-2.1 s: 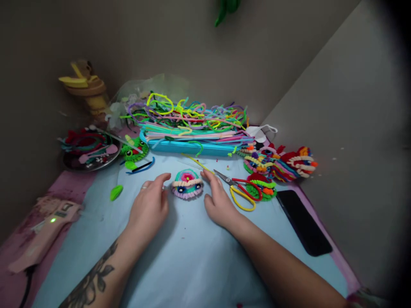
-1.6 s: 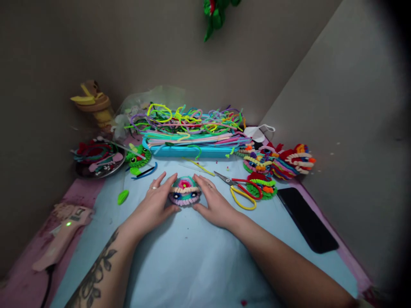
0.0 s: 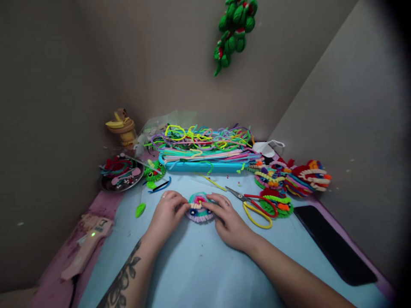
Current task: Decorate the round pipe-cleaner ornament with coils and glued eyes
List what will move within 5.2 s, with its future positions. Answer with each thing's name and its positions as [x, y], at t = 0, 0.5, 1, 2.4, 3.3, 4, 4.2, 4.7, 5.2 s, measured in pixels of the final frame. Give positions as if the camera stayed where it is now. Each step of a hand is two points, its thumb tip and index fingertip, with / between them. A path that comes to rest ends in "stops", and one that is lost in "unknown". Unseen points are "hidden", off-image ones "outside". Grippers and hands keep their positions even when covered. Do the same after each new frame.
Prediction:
long orange pipe cleaner: hidden hidden hidden [270, 61] [176, 239] [148, 232] [149, 227] [155, 225] [155, 223]
magenta pipe cleaner: hidden hidden hidden [236, 113] [170, 181] [168, 183] [166, 182] hidden hidden
left hand: [190, 204]/[190, 207] [177, 195]/[179, 193] [175, 192]/[178, 190] [174, 198]/[180, 194] [168, 193]/[179, 185] [135, 185]/[133, 184] [137, 185]/[134, 184] [143, 186]/[142, 183] [142, 184]/[141, 183]
right hand: [221, 220]/[200, 204] [223, 219]/[207, 199] [259, 144]/[250, 142] [237, 80]/[238, 84] [175, 229]/[174, 230] [179, 189]/[182, 186] [183, 184]/[183, 184] [190, 130]/[191, 131] [189, 137]/[191, 133]

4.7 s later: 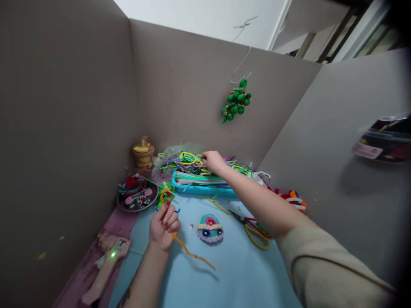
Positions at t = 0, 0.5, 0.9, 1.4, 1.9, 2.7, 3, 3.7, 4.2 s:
long orange pipe cleaner: [179, 241] [179, 240] [179, 240] [176, 238] [178, 237] [178, 237] [177, 236] [177, 235] [166, 249]
shorter orange pipe cleaner: hidden hidden hidden hidden hidden [212, 133] [214, 137] [217, 136] [232, 199]
left hand: [167, 204]/[169, 202] [165, 203]/[167, 201] [166, 204]/[168, 202] [164, 205]/[166, 202] [165, 205]/[167, 202] [165, 204]/[167, 201] [166, 204]/[167, 201] [165, 203]/[166, 201] [165, 201]/[159, 190]
right hand: [203, 159]/[203, 160] [199, 163]/[200, 160] [191, 160]/[191, 157] [186, 164]/[188, 161] [185, 164]/[186, 160] [210, 141]/[211, 139] [211, 143]/[212, 142] [235, 127]/[230, 127] [248, 192]/[243, 193]

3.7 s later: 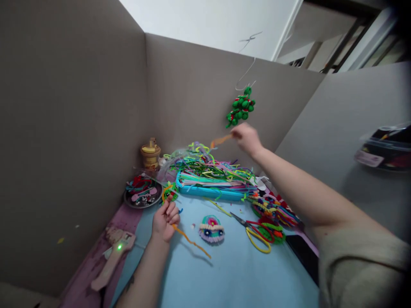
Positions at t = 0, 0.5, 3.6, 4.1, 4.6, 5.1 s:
long orange pipe cleaner: [180, 232] [168, 242] [169, 225] stops
shorter orange pipe cleaner: [222, 139] [234, 200] [199, 209] [199, 210] [202, 210] [242, 226]
left hand: [169, 201]/[171, 198] [171, 198]/[166, 188] [205, 213]/[200, 216] [203, 213]/[197, 215] [204, 215]/[200, 214] [238, 227]/[239, 231]
right hand: [239, 132]/[234, 131] [250, 194]/[245, 194] unknown

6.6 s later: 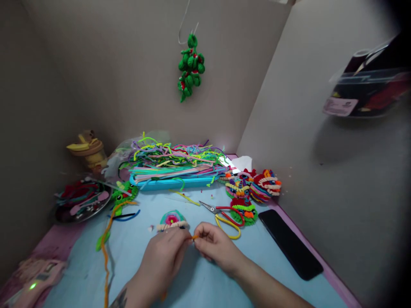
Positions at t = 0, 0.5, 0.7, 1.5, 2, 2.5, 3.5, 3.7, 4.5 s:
shorter orange pipe cleaner: [193, 239] [185, 249] [186, 249] [179, 245] [191, 240] [196, 242] [192, 239] stops
left hand: [186, 240]/[190, 241] [191, 237]/[192, 245] [192, 239]/[193, 243] [186, 237]/[187, 242] [186, 242]/[191, 240] [191, 247]/[194, 254] [188, 246]/[188, 258] [187, 244]/[189, 251] [187, 242]/[189, 244]
right hand: [191, 240]/[197, 241] [200, 236]/[195, 238] [199, 235]/[195, 239] [192, 232]/[185, 232] [194, 239]/[195, 244] [200, 238]/[201, 239] [191, 235]/[193, 239] [192, 235]/[190, 236] [196, 232]/[194, 237]

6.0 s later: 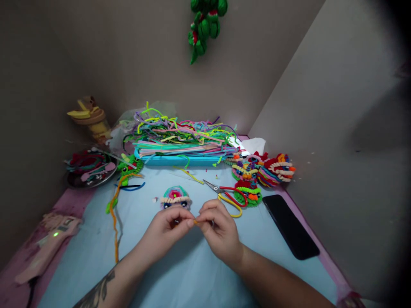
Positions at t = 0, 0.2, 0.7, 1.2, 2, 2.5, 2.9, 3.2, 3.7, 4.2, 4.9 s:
shorter orange pipe cleaner: [195, 222] [194, 223] [192, 221] [192, 217] [190, 211] [190, 211] [188, 210] [191, 209] [192, 215] stops
left hand: [193, 220]/[195, 224] [196, 223]/[201, 226] [189, 221]/[195, 220] [190, 220]/[196, 222] [185, 215]/[191, 215] [186, 213]/[187, 219] [184, 212]/[185, 217] [186, 212]/[189, 213] [191, 217]/[189, 217] [191, 216]/[187, 220] [195, 220]/[187, 224]
right hand: [199, 219]/[196, 224] [200, 220]/[195, 224] [197, 222]/[190, 218] [198, 217]/[192, 217] [194, 209]/[190, 211] [191, 207]/[190, 213] [194, 210]/[188, 211] [197, 208]/[193, 211] [192, 216]/[195, 219] [198, 215]/[192, 210] [197, 217]/[191, 216]

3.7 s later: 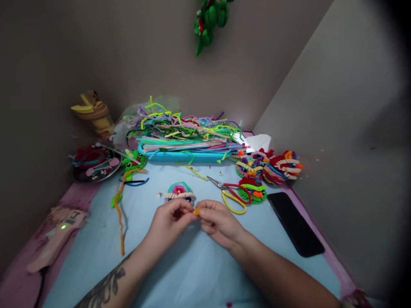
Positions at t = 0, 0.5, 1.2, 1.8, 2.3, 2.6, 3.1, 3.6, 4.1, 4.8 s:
left hand: [195, 213]/[193, 213] [196, 212]/[191, 215] [200, 216]/[191, 220] [195, 220]/[189, 218] [193, 212]/[192, 217] [193, 214]/[193, 217] [193, 212]/[193, 216] [193, 214]/[194, 219] [198, 221]/[194, 224] [192, 213]/[193, 215]
right hand: [197, 212]/[200, 214] [203, 211]/[197, 206] [202, 213]/[196, 212] [196, 219]/[198, 222] [199, 210]/[200, 214] [199, 211]/[202, 215] [200, 208]/[200, 210] [199, 212]/[192, 211] [195, 221]/[196, 217] [199, 209]/[197, 210]

